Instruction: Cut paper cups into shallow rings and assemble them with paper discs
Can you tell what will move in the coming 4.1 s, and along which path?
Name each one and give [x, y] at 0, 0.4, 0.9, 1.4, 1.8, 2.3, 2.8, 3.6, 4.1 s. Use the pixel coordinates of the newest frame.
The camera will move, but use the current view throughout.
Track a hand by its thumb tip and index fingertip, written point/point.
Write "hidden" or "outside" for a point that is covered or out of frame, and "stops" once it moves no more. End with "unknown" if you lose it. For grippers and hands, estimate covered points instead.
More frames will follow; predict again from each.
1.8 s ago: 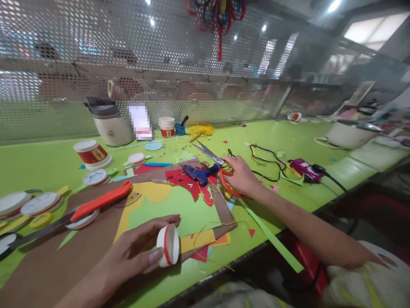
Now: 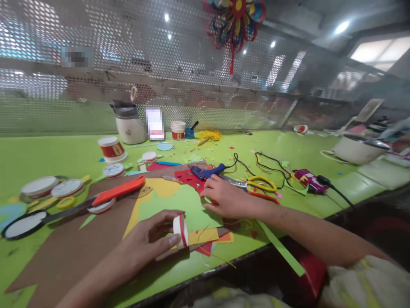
shallow white paper cup with red rim: [181, 231] [184, 238] [187, 234] [186, 227] [176, 211] [172, 171] [167, 178] [160, 176] [138, 166]
large scissors with red and yellow handles: [247, 185] [247, 185] [247, 185] [247, 185] [247, 185] [246, 184] [251, 187] [242, 186] [209, 205]
light green paper sheet: [176, 204] [176, 204] [176, 204] [176, 204] [176, 204] [176, 204] [176, 204] [176, 204] [187, 212]
left hand: [183, 233]/[187, 220] [186, 245]/[188, 226] [190, 237]/[189, 220] [190, 229]/[188, 216] [176, 212]/[182, 200] [164, 167]/[171, 164] [161, 175]/[168, 176] [159, 175]/[159, 173] [124, 166]/[131, 154]
right hand: [203, 201]/[205, 196] [184, 183]/[182, 175] [183, 185]/[181, 177] [186, 186]/[183, 178] [203, 185]/[202, 183] [262, 192]/[245, 182] [259, 192]/[251, 184] [247, 194]/[239, 181] [214, 210]/[206, 195]

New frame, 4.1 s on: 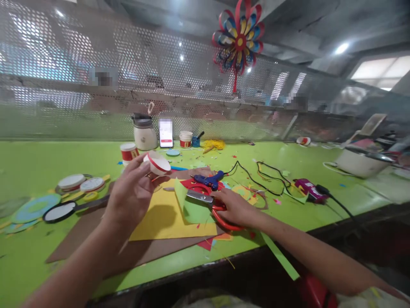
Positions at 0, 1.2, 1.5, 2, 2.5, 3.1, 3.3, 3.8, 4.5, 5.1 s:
shallow white paper cup with red rim: [158, 164] [171, 221] [172, 222] [172, 218] [151, 183] [171, 167] [169, 168] [167, 167] [171, 170] [171, 173]
large scissors with red and yellow handles: [211, 202] [234, 199] [227, 193] [227, 193] [227, 193] [237, 200] [242, 192] [197, 150] [193, 163] [190, 166]
light green paper sheet: [192, 208] [184, 208] stops
left hand: [149, 163]/[153, 154] [170, 224]/[170, 202] [172, 224]/[170, 202] [174, 218]/[171, 197] [146, 180]/[149, 172] [164, 166]/[167, 157] [163, 167]/[165, 160] [168, 169]/[160, 160] [176, 172]/[165, 166] [178, 175]/[167, 168]
right hand: [216, 211]/[209, 197] [253, 207]/[240, 199] [180, 191]/[179, 188] [175, 195]/[174, 188] [234, 185]/[232, 186] [257, 204]/[239, 199] [259, 204]/[242, 191] [206, 176]/[203, 173] [195, 187]/[194, 179] [194, 190]/[190, 187]

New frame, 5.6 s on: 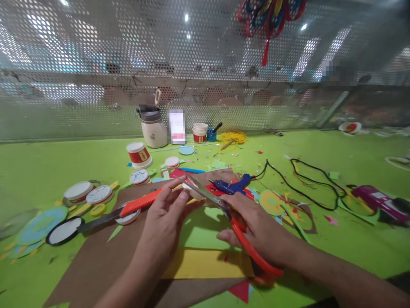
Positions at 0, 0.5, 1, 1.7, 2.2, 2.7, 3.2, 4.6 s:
large scissors with red and yellow handles: [224, 208] [226, 206] [231, 202] [232, 203] [233, 203] stops
left hand: [189, 190]/[188, 180] [195, 191]/[191, 177] [194, 191]/[189, 178] [191, 188]/[188, 178] [191, 189]/[186, 179] [190, 190]/[182, 177] [193, 192]/[183, 178] [187, 190]/[180, 173]
right hand: [217, 235]/[216, 204] [220, 240]/[222, 201] [225, 241]/[225, 199] [229, 240]/[227, 200] [231, 239]/[228, 202] [233, 238]/[229, 204] [233, 238]/[229, 202] [238, 234]/[232, 203]

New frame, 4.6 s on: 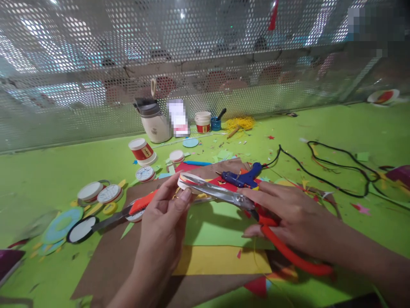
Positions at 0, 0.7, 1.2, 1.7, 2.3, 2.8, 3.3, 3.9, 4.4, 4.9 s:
left hand: [190, 187]/[182, 169] [190, 188]/[183, 172] [192, 189]/[181, 170] [194, 190]/[184, 174] [186, 185]/[189, 173] [186, 185]/[188, 173] [188, 186]/[185, 174] [189, 187]/[183, 174] [181, 184]/[179, 176] [185, 185]/[182, 174]

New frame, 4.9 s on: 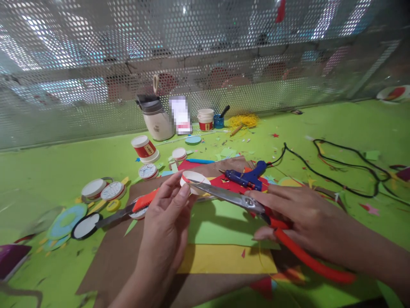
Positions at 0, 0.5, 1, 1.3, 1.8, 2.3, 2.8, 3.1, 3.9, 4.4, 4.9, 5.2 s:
left hand: [189, 183]/[186, 171] [190, 183]/[188, 170] [191, 183]/[188, 171] [191, 183]/[183, 170] [194, 185]/[185, 172] [188, 182]/[182, 170] [193, 184]/[182, 169] [193, 184]/[185, 170] [189, 183]/[180, 166] [193, 184]/[185, 167] [192, 184]/[187, 170] [197, 186]/[188, 171]

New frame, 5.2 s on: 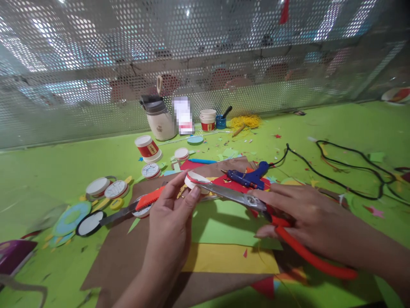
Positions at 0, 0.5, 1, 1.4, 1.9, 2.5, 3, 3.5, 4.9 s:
left hand: [201, 185]/[191, 170] [201, 185]/[190, 170] [201, 186]/[189, 171] [190, 179]/[188, 169] [191, 181]/[186, 169] [192, 180]/[185, 169] [197, 183]/[187, 170] [197, 183]/[187, 170] [191, 180]/[188, 172]

